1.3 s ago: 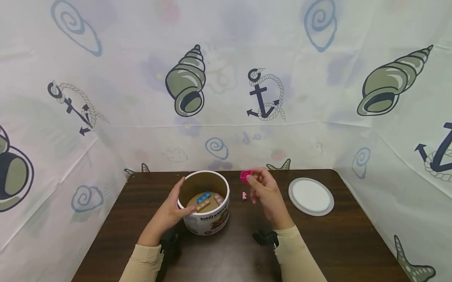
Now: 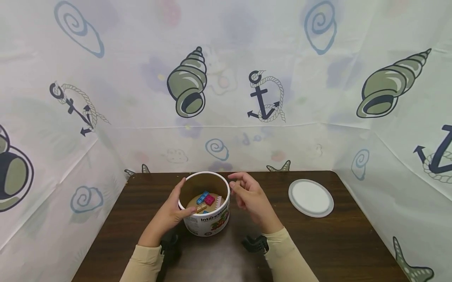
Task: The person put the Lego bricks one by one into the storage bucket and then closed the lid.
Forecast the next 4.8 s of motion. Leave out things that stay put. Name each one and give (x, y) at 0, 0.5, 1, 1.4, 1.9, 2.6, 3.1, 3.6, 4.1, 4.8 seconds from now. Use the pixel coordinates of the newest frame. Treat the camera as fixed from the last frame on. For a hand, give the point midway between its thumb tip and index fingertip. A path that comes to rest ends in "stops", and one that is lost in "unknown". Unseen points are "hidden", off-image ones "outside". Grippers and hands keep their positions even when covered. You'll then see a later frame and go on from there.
small light pink Lego brick: (244, 197) (244, 197) (244, 197) (244, 197) (244, 197) (243, 200) (252, 191) (253, 190) (240, 177) (213, 202)
right hand: (224, 180) (240, 176) (246, 181) (243, 190) (239, 193) (235, 201) (244, 190) (246, 189) (232, 178) (208, 194)

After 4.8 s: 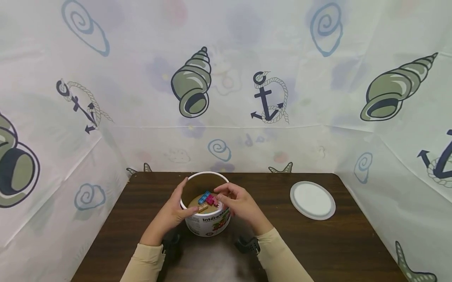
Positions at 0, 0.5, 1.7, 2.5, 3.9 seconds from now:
round white bucket lid: (313, 201) (313, 201) (307, 202) (307, 198) (204, 194)
left hand: (188, 192) (195, 190) (281, 201) (285, 199) (179, 186)
right hand: (211, 194) (229, 199) (323, 203) (321, 194) (220, 188)

